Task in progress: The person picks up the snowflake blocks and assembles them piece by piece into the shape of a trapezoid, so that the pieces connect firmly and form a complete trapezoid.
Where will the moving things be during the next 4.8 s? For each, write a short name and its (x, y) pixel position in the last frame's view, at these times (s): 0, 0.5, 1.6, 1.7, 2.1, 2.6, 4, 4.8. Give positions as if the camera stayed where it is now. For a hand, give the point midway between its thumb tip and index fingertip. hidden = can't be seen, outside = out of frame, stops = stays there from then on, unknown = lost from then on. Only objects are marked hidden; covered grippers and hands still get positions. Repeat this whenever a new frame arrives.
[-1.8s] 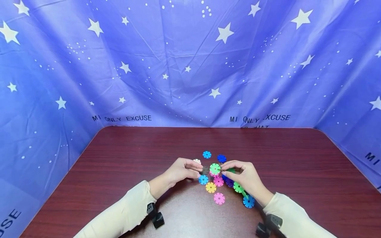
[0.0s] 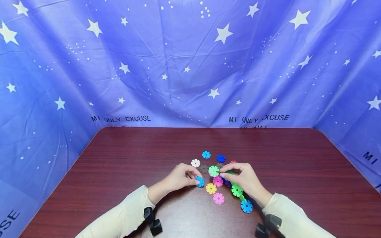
light blue snowflake block: (200, 182) (203, 168) (207, 170) stops
left hand: (203, 183) (204, 168) (209, 173) (209, 173) (201, 163) (198, 163) (195, 163) (202, 165)

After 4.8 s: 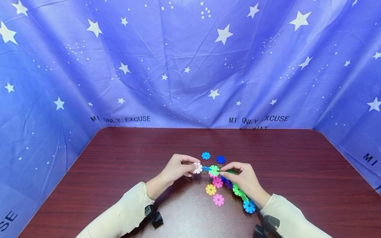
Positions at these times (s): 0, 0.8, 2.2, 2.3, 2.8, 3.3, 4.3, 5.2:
mostly green snowflake block chain: (232, 180) (232, 182) (243, 197) (244, 198) (244, 198) (243, 197) (220, 212) (199, 207)
light blue snowflake block: (206, 169) (206, 170) (224, 179) (224, 179) (224, 179) (228, 175) (223, 187) (218, 193)
white snowflake block: (197, 168) (199, 168) (218, 174) (218, 174) (218, 173) (223, 168) (224, 178) (222, 185)
gray-brown snowflake block: hidden hidden (204, 171) (204, 171) (203, 171) (200, 173) (207, 181) (212, 190)
left hand: (202, 166) (204, 166) (207, 167) (206, 168) (207, 170) (205, 174) (209, 181) (214, 190)
right hand: (223, 174) (222, 175) (223, 175) (224, 175) (224, 175) (228, 170) (228, 178) (226, 187)

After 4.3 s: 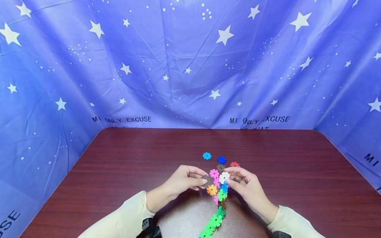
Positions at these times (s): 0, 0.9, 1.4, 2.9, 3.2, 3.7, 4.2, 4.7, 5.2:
mostly green snowflake block chain: (221, 212) (200, 207) (199, 206) (211, 212) (211, 212) (211, 212) (211, 206) (209, 204) (208, 204)
light blue snowflake block: (224, 187) (219, 193) (219, 195) (229, 197) (230, 198) (230, 198) (230, 194) stops
white snowflake block: (224, 178) (223, 185) (222, 189) (235, 188) (235, 190) (235, 189) (236, 186) stops
gray-brown snowflake block: (208, 180) (213, 190) (213, 193) (225, 190) (226, 192) (226, 192) (227, 188) stops
left hand: (210, 181) (215, 190) (216, 191) (214, 190) (215, 190) (212, 192) (209, 187) (215, 187) (215, 189)
right hand: (229, 178) (227, 187) (227, 191) (237, 190) (238, 190) (238, 190) (239, 187) stops

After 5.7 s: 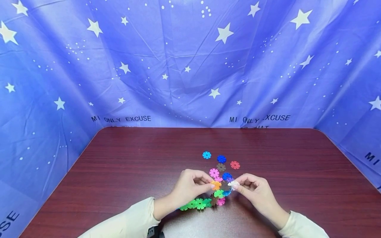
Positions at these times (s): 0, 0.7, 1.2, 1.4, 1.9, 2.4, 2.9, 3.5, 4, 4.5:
mostly green snowflake block chain: (207, 202) (205, 201) (206, 206) (208, 209) (218, 218) (224, 216) (224, 216) (219, 207) (216, 201) (215, 201)
light blue snowflake block: (227, 193) (224, 194) (225, 196) (228, 200) (240, 209) (244, 207) (244, 207) (240, 200) (236, 196) (235, 196)
white snowflake block: (233, 185) (231, 186) (233, 188) (237, 190) (246, 193) (255, 196) (254, 196) (250, 191) (246, 188) (245, 189)
orange snowflake block: (216, 185) (215, 185) (216, 188) (219, 190) (229, 200) (233, 199) (234, 198) (229, 192) (226, 187) (224, 188)
pink snowflake block: (221, 201) (221, 201) (221, 201) (221, 201) (221, 201) (220, 202) (219, 203) (204, 193) (214, 189) (216, 189)
left hand: (217, 187) (217, 187) (218, 189) (220, 191) (216, 197) (221, 200) (222, 203) (208, 193) (218, 185) (218, 186)
right hand: (237, 187) (235, 188) (231, 186) (227, 189) (236, 198) (241, 198) (240, 198) (236, 192) (233, 188) (231, 189)

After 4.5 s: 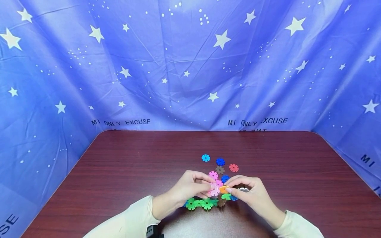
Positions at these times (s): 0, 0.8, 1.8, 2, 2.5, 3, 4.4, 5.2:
mostly green snowflake block chain: (214, 203) (213, 203) (222, 209) (224, 208) (225, 206) (223, 204) (221, 203) (220, 202)
light blue snowflake block: (234, 198) (232, 202) (242, 204) (245, 203) (244, 201) (243, 199) stops
white snowflake block: (243, 190) (242, 195) (252, 194) (253, 193) (254, 191) (252, 190) stops
orange snowflake block: (223, 190) (222, 193) (233, 195) (235, 194) (235, 192) (233, 191) (232, 188) (230, 187)
pink snowflake block: (215, 190) (216, 193) (224, 196) (226, 194) (226, 191) (225, 190) (224, 188) (222, 187)
pink snowflake block: (213, 175) (213, 175) (213, 175) (213, 175) (212, 175) (209, 177) (212, 186) (215, 184)
left hand: (217, 188) (219, 191) (214, 175) (215, 175) (216, 176) (214, 180) (213, 187) (217, 185)
right hand: (230, 190) (227, 196) (236, 197) (238, 195) (239, 193) (236, 192) (235, 187) (234, 188)

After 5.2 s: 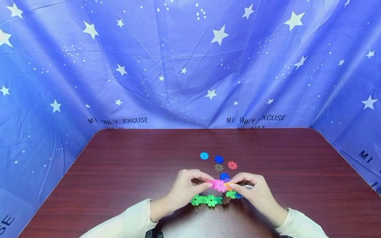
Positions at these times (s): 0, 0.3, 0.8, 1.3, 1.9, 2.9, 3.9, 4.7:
mostly green snowflake block chain: (218, 200) (218, 200) (220, 200) (221, 201) (226, 203) (231, 200) (231, 198) (229, 194)
orange snowflake block: (229, 186) (229, 186) (230, 185) (233, 184) (239, 185) (244, 183) (244, 180) (241, 178)
pink snowflake block: (220, 186) (221, 186) (222, 185) (223, 186) (229, 188) (235, 186) (234, 181) (232, 180)
pink snowflake block: (213, 183) (214, 183) (215, 183) (217, 183) (220, 186) (227, 183) (225, 179) (223, 177)
pink snowflake block: (216, 184) (216, 184) (216, 184) (216, 184) (216, 184) (217, 184) (204, 183) (211, 178)

